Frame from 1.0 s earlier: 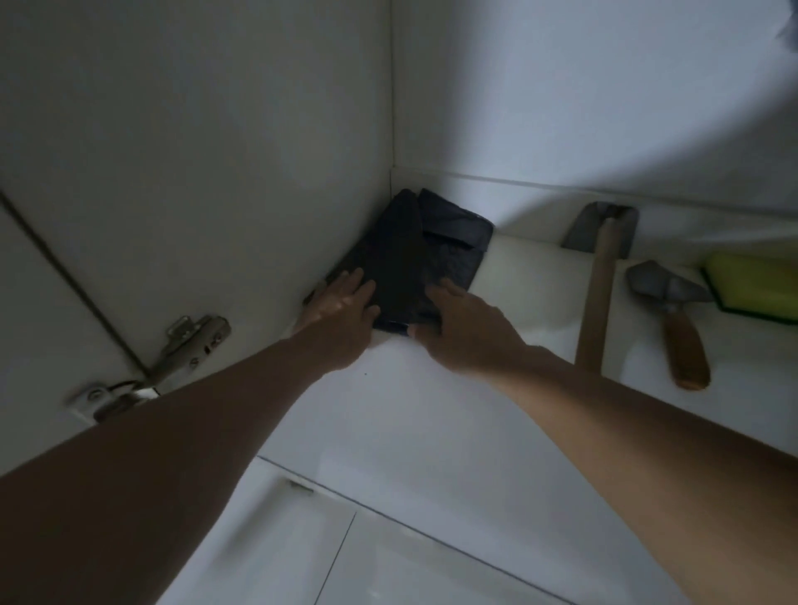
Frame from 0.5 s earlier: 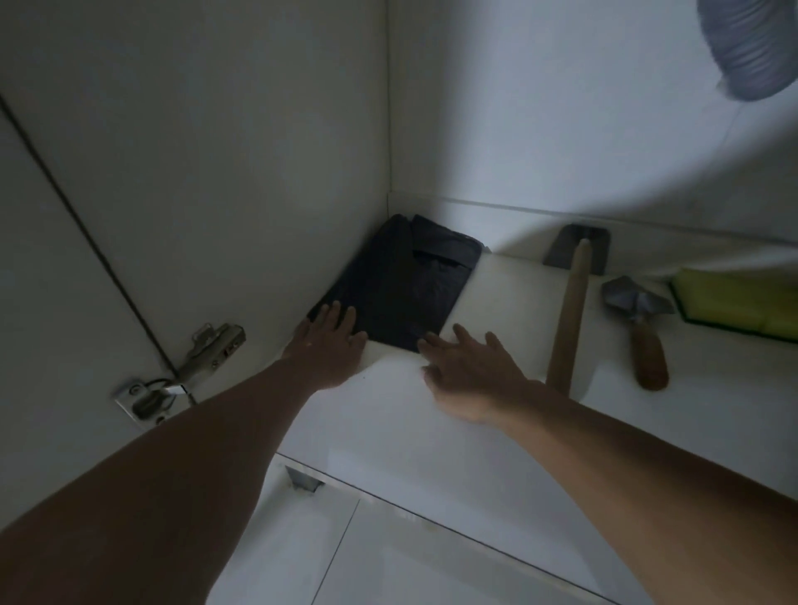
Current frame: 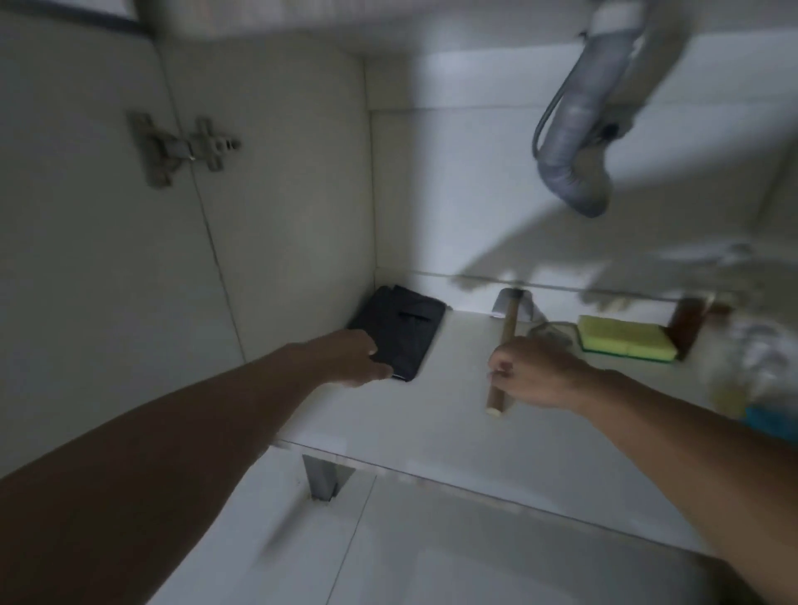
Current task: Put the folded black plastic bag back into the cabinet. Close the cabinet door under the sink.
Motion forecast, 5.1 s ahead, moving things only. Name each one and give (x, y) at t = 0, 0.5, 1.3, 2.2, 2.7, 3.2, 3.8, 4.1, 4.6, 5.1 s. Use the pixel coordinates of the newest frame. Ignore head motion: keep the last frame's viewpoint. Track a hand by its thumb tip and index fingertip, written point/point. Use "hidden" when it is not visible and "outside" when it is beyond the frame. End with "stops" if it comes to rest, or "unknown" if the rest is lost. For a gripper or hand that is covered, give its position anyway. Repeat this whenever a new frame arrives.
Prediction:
left wood-grain cabinet door: (94, 274) (94, 274) (94, 274) (94, 274) (94, 274) (94, 274) (94, 274) (94, 274) outside outside
left hand: (393, 367)/(372, 351) outside unknown
right hand: (491, 373)/(518, 384) outside unknown

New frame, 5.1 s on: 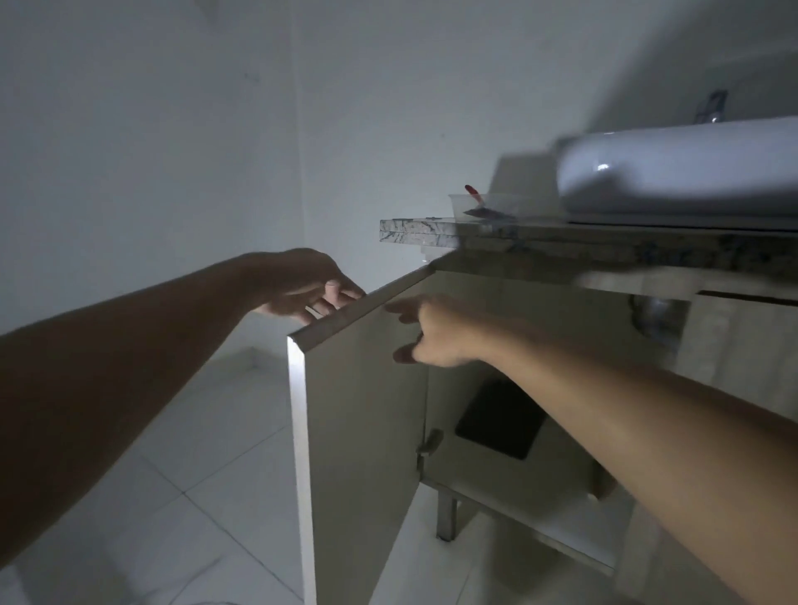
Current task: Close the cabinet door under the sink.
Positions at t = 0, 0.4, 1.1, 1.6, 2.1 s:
right wood-grain cabinet door: (723, 399) (723, 399) (723, 399) outside outside
left wood-grain cabinet door: (365, 443) (522, 435) (596, 413) (591, 402) (578, 399)
left hand: (324, 303)/(365, 310) (454, 307)/(453, 290) (606, 372)/(644, 301) (610, 364)/(644, 291) (618, 375)/(642, 289)
right hand: (389, 358)/(384, 306) (502, 331)/(518, 366) (667, 313)/(737, 240) (771, 397)/(749, 350) (788, 399)/(744, 339)

